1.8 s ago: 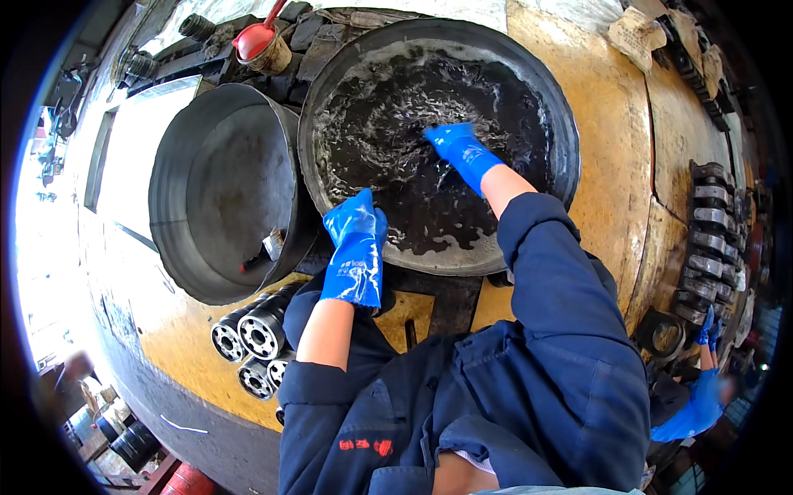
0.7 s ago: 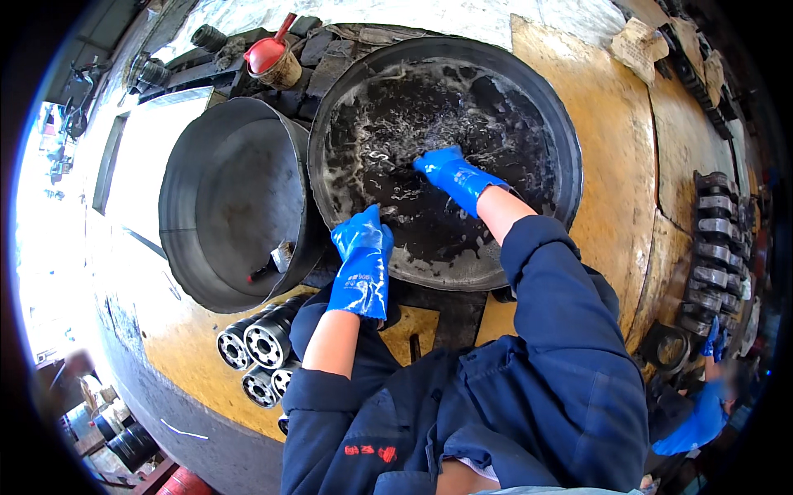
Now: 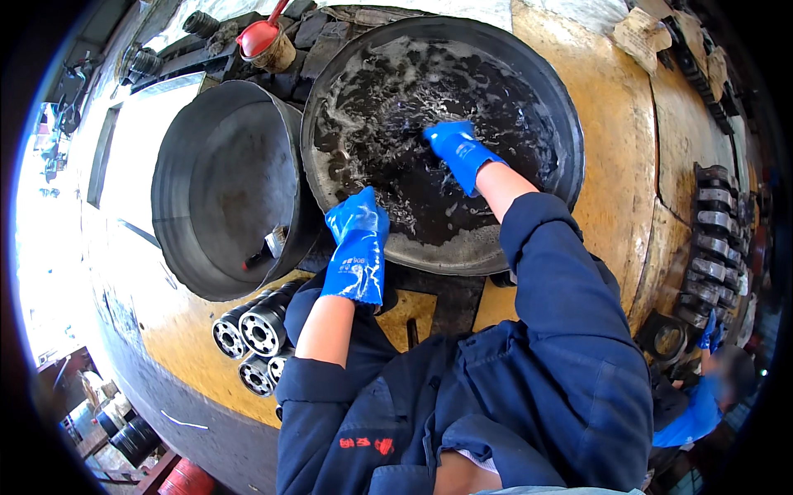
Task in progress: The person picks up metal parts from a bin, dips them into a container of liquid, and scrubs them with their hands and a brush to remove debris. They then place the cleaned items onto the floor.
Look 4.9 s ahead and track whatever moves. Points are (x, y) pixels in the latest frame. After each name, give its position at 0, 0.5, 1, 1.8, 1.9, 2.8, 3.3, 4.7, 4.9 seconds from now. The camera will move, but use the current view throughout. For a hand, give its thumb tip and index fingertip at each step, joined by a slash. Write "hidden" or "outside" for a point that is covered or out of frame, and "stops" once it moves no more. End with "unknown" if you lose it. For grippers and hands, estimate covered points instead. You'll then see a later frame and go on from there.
tangled bundle of gray cords: hidden (397, 152) (427, 149) (437, 162) (446, 164) (430, 143) (422, 150) (417, 146) (454, 138)
left hand: (378, 207)/(369, 199) (370, 210)/(364, 204) (392, 199)/(387, 192) (376, 208)/(367, 197) (376, 207)/(367, 196) (381, 206)/(370, 192) (376, 206)/(368, 200) (368, 210)/(365, 203) (372, 206)/(369, 196)
right hand: (434, 133)/(431, 131) (415, 157)/(412, 152) (433, 145)/(434, 140) (427, 155)/(420, 142) (445, 162)/(441, 139) (448, 145)/(442, 134) (420, 150)/(411, 142) (425, 145)/(428, 144) (477, 159)/(481, 137)

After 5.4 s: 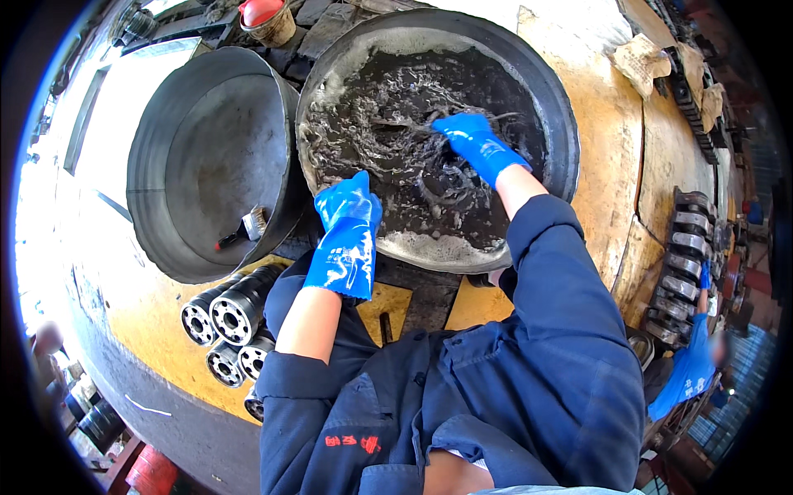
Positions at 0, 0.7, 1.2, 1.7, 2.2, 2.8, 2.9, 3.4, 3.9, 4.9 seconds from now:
tangled bundle of gray cords: (431, 139) (429, 147) (401, 166) (405, 153) (440, 135) (414, 159) (417, 187) (420, 178) (416, 142) (469, 127)
right hand: (441, 129)/(438, 126) (445, 144)/(433, 139) (404, 157)/(394, 154) (407, 149)/(398, 146) (457, 111)/(447, 77) (429, 162)/(414, 143) (423, 188)/(410, 173) (431, 167)/(435, 160) (420, 144)/(422, 144) (467, 129)/(468, 131)

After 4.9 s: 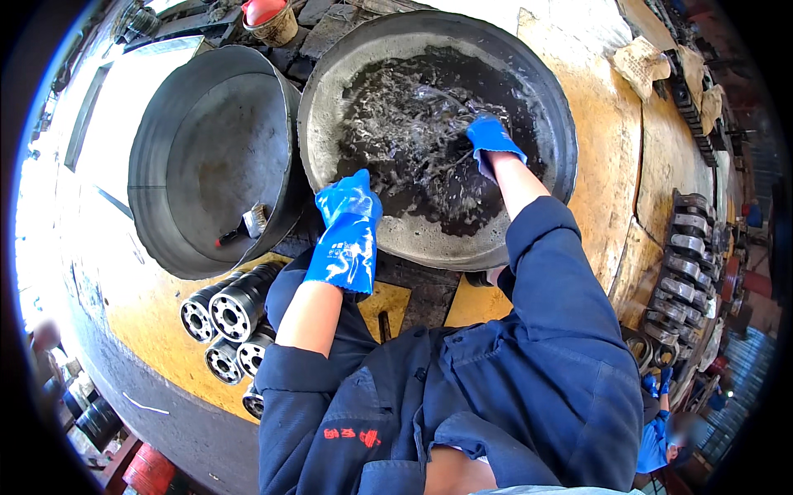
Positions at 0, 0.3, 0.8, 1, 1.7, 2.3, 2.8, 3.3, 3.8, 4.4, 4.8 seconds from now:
tangled bundle of gray cords: (452, 130) (397, 134) (440, 118) (409, 123) (394, 141) (421, 123) (430, 126) (424, 129) (408, 143) (403, 158) (392, 145)
right hand: (451, 132)/(452, 133) (400, 140)/(400, 138) (451, 133)/(457, 126) (411, 138)/(411, 133) (408, 141)/(407, 132) (431, 130)/(432, 125) (446, 113)/(451, 113) (441, 121)/(447, 122) (419, 133)/(421, 134) (411, 143)/(411, 141) (407, 135)/(410, 134)

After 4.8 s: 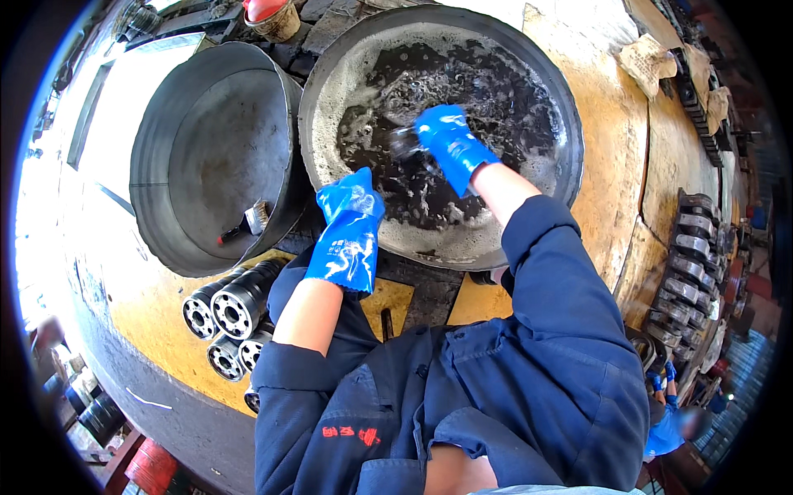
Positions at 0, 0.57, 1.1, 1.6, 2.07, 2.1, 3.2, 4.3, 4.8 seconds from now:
tangled bundle of gray cords: (411, 136) (438, 132) (443, 132) (443, 135) (412, 138) (420, 130) (396, 137) (402, 149) (442, 125)
right hand: (427, 126)/(430, 126) (440, 122)/(444, 125) (461, 113)/(466, 115) (469, 124)/(466, 119) (436, 127)/(432, 125) (450, 120)/(448, 119) (420, 133)/(418, 130) (418, 138)/(417, 136) (442, 133)/(441, 130)

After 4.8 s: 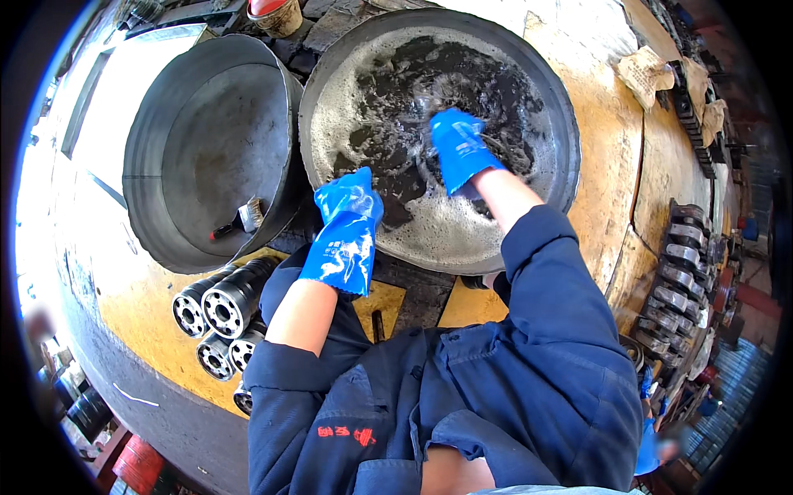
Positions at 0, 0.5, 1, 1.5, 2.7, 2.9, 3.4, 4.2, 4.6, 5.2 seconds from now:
tangled bundle of gray cords: (431, 130) (438, 130) (433, 130) (415, 143) (394, 145) (435, 113) (493, 87) (478, 111) (463, 117) (465, 115)
left hand: (359, 195)/(355, 186) (360, 195)/(356, 187) (364, 193)/(361, 184) (366, 196)/(356, 179) (359, 193)/(359, 183) (366, 189)/(362, 175) (359, 189)/(358, 174) (357, 189)/(355, 174) (354, 192)/(346, 176) (354, 194)/(343, 175)
right hand: (432, 138)/(430, 135) (456, 136)/(454, 127) (461, 126)/(466, 118) (440, 131)/(442, 130) (425, 133)/(417, 125) (479, 101)/(472, 90) (541, 73)/(526, 58) (576, 126)/(556, 106) (562, 119)/(545, 98) (577, 138)/(563, 116)

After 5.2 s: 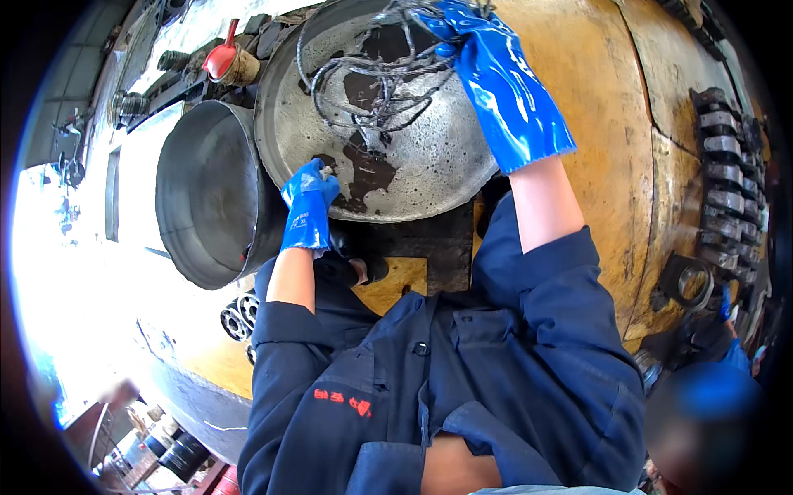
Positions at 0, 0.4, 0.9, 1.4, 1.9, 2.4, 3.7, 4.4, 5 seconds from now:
tangled bundle of gray cords: (378, 74) (346, 66) (375, 64) (402, 50) (223, 94) (234, 409) (281, 429) stops
left hand: (331, 179)/(321, 168) (352, 151)/(345, 152) (329, 91)/(346, 79) (289, 94)/(303, 88) (160, 250)/(174, 235) (220, 455)/(222, 447) (173, 404)/(165, 376) (395, 185)/(392, 176) (401, 197)/(386, 170)
right hand: (472, 36)/(447, 25) (463, 29)/(439, 17) (465, 19)/(439, 8) (444, 25)/(418, 20) (186, 111)/(182, 114) (128, 278)/(126, 267) outside (446, 115)/(427, 94) (420, 119)/(414, 110)

